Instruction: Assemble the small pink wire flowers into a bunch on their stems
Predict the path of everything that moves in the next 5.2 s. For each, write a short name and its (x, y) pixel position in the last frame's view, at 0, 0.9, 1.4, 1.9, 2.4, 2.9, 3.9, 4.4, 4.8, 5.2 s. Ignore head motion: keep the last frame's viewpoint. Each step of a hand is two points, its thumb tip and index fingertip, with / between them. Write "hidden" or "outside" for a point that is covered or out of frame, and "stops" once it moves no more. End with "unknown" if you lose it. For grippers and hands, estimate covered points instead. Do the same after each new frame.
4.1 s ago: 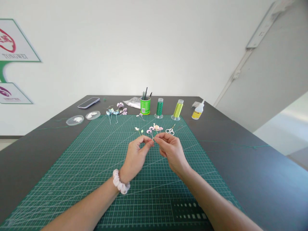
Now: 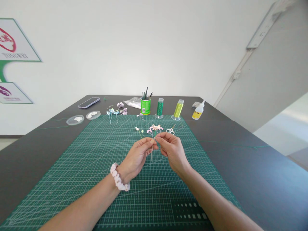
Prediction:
left hand: (156, 140)/(156, 147) (157, 140)/(156, 148) (156, 140)/(155, 148) (157, 139)/(156, 149) (156, 139)/(156, 149) (156, 139)/(155, 148) (155, 139)/(155, 149) (156, 142)/(153, 148) (155, 143)/(153, 147) (155, 141)/(155, 140)

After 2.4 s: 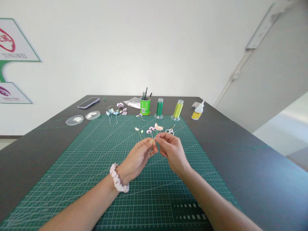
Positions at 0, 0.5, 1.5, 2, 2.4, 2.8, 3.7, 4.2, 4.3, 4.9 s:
left hand: (156, 139)/(155, 150) (156, 140)/(155, 148) (155, 140)/(155, 149) (155, 142)/(152, 148) (155, 143)/(153, 148) (155, 141)/(154, 141) (151, 140)/(150, 146) (153, 140)/(153, 146) stops

